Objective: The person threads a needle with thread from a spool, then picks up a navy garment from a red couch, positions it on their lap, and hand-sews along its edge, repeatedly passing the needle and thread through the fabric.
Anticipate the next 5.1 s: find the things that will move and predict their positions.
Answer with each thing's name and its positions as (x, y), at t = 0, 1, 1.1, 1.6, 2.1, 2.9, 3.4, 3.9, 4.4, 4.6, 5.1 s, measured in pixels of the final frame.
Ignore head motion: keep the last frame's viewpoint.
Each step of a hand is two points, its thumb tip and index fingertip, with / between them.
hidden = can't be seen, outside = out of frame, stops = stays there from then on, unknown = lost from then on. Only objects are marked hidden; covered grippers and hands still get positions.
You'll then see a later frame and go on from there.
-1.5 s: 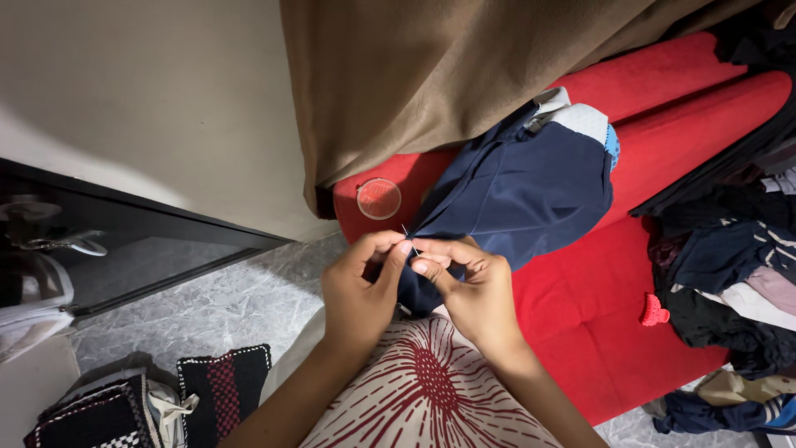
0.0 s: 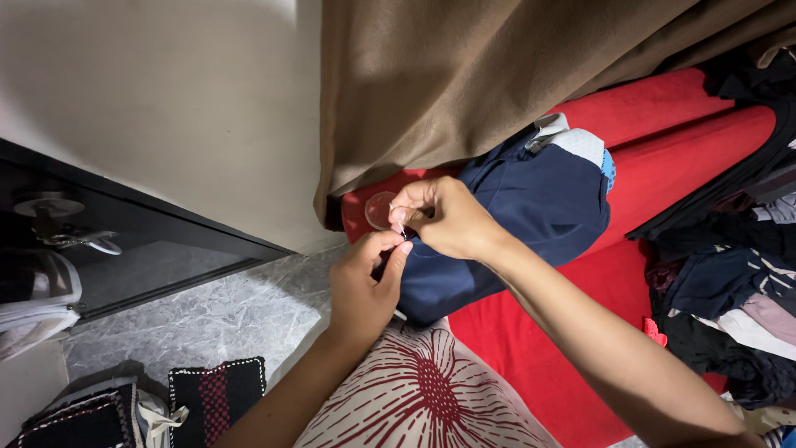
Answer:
navy garment: (522, 212) (528, 211) (531, 209) (531, 205) (502, 222) (483, 230) (489, 234) (496, 228) (500, 227) (501, 228) (495, 252)
sewing needle with blue thread: (403, 230) (400, 215) (417, 192) (410, 171) (444, 130) (485, 164) (503, 183) (528, 116) (558, 87) (573, 81) (487, 164)
left hand: (407, 246)/(399, 237) (399, 250)/(407, 235) (414, 269)/(426, 262) (404, 244)/(397, 236) (410, 249)/(410, 244) (411, 262)/(411, 256) (412, 261)/(411, 256) (404, 259)/(402, 251) stops
right hand: (396, 217)/(396, 223) (409, 227)/(402, 228) (423, 212)/(411, 210) (411, 160)/(414, 166) (437, 129)/(429, 138) (480, 180)/(482, 173) (505, 188)/(499, 179) (530, 120)/(543, 115) (564, 89)/(576, 78) (578, 93)/(591, 78) (437, 236)/(422, 216)

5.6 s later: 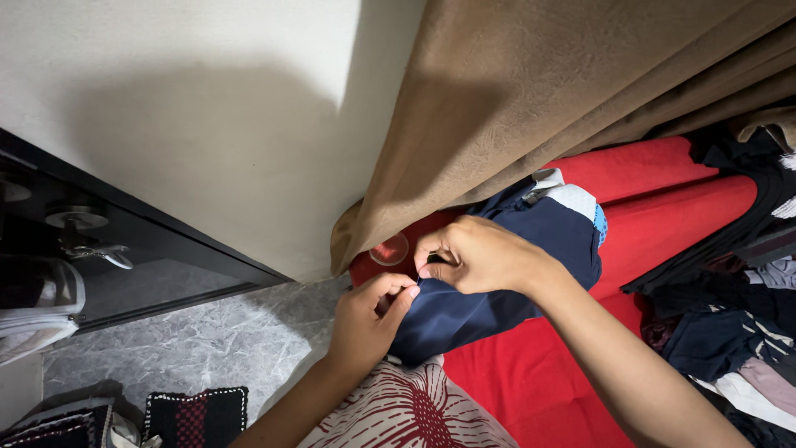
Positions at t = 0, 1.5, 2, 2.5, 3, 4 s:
navy garment: (504, 296) (504, 273) (486, 274) (523, 250) stops
sewing needle with blue thread: (425, 265) (446, 222) (440, 255) (434, 288) (429, 299) (426, 298)
right hand: (437, 277)/(425, 270) (452, 227)/(446, 217) (500, 250)/(475, 243) (447, 295)/(449, 289) (438, 311)/(437, 302) (434, 311)/(432, 305)

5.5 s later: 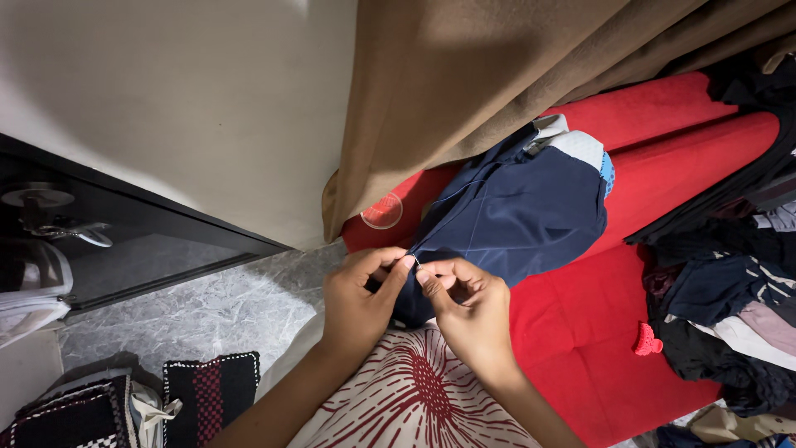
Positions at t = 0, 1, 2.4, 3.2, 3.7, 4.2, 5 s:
navy garment: (520, 212) (520, 213) (525, 219) (526, 219) (483, 247) (495, 265) (489, 244)
sewing needle with blue thread: (417, 263) (405, 252) (415, 244) (404, 219) (431, 169) (460, 155) (507, 131)
left hand: (407, 263)/(401, 254) (405, 267)/(403, 259) (410, 269)/(408, 263) (403, 260)/(401, 250) (402, 268)/(398, 259) (400, 266)/(397, 259) (403, 278)/(401, 271)
right hand: (423, 274)/(420, 272) (416, 268)/(419, 268) (408, 226)/(411, 234) (406, 236)/(404, 239) (443, 160)/(435, 164) (456, 239)/(451, 222) (510, 132)/(514, 134)

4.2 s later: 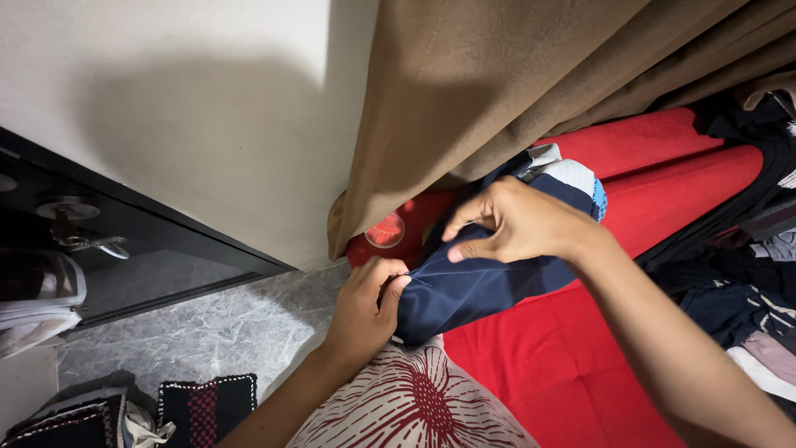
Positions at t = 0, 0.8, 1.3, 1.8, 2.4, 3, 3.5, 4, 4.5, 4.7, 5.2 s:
navy garment: (498, 271) (493, 252) (492, 248) (484, 278) (491, 265) (484, 248) (508, 241) stops
sewing needle with blue thread: (464, 174) (508, 153) (472, 204) (433, 260) (433, 222) (523, 203) (579, 177) (635, 150) (425, 289) (436, 260) (433, 311)
left hand: (406, 278)/(402, 271) (408, 290)/(407, 283) (408, 296)/(406, 289) (408, 293)/(405, 285) (419, 286)/(418, 280) (397, 259)/(419, 265) (443, 223)/(444, 247) (437, 247)/(434, 239) (425, 225)/(424, 228) (422, 230)/(422, 237) (425, 249)/(433, 259)
right hand: (460, 253)/(455, 237) (510, 154)/(514, 156) (536, 177)/(536, 146) (439, 263)/(430, 257) (440, 225)/(433, 216) (530, 226)/(522, 233) (665, 326)/(635, 339) (634, 189)/(620, 189) (435, 299)/(428, 273) (440, 271)/(437, 265) (417, 326)/(414, 312)

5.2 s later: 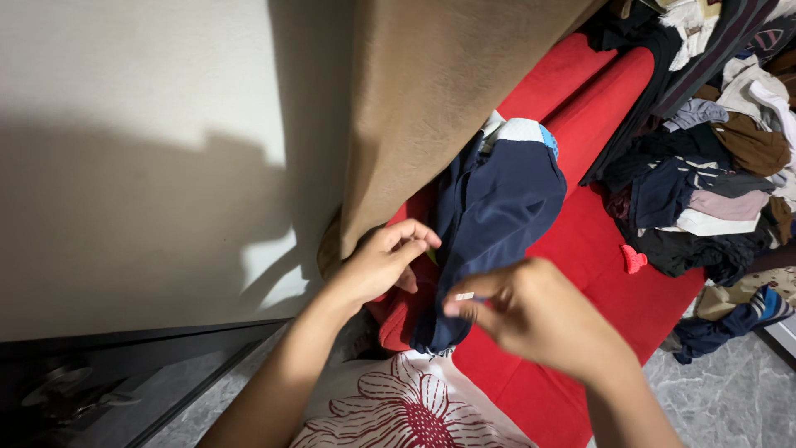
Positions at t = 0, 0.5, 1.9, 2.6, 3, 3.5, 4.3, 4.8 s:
sewing needle with blue thread: (464, 296) (482, 261) (438, 288) (436, 288) (436, 289) (435, 284) stops
left hand: (423, 243)/(434, 249) (439, 275)/(435, 274) (432, 277)/(431, 273) (431, 279)/(429, 275) (433, 279)/(431, 275) (430, 277)/(429, 269) (431, 283)/(432, 270) (431, 284)/(432, 269)
right hand: (457, 316)/(448, 305) (496, 269)/(486, 278) (440, 297)/(442, 294) (438, 297)/(441, 297) (436, 299)/(439, 299) (436, 295)/(439, 297) stops

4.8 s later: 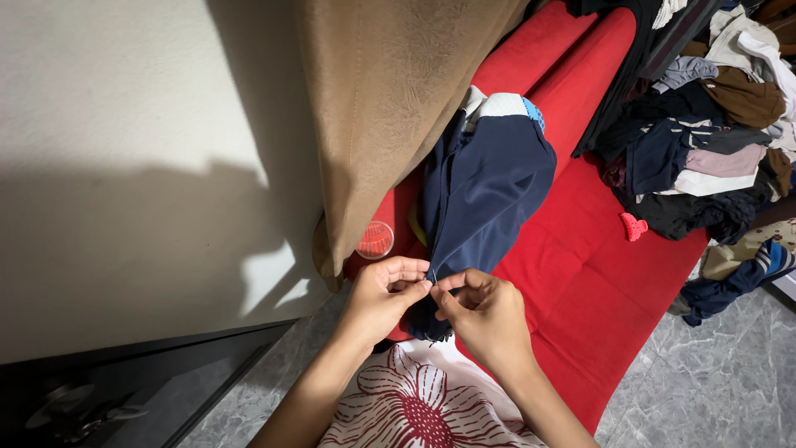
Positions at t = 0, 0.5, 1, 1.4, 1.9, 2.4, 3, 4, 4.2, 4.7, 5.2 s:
navy garment: (485, 197) (485, 197) (485, 197) (485, 197) (485, 197) (485, 197) (485, 197) (497, 194) stops
sewing needle with blue thread: (434, 280) (434, 281) (434, 277) (436, 276) (436, 279) (435, 280) (437, 279) (431, 282) (428, 282) (424, 279) (421, 264)
left hand: (428, 284)/(428, 268) (408, 262)/(424, 269) (430, 279)/(427, 267) (425, 270)/(429, 268) (430, 276)/(430, 268) (430, 270)/(431, 267) (431, 272)/(430, 270) (424, 280)/(403, 250) (421, 279)/(406, 254) (422, 279)/(413, 279) (423, 273)/(409, 264)
right hand: (437, 291)/(440, 292) (437, 290)/(441, 291) (437, 290)/(440, 292) (440, 289)/(441, 290) (439, 288)/(441, 289) (439, 291)/(440, 292) (443, 287)/(443, 289) (441, 288)/(443, 287) (437, 288)/(436, 290) (432, 282)/(429, 282) (434, 275)/(441, 261)

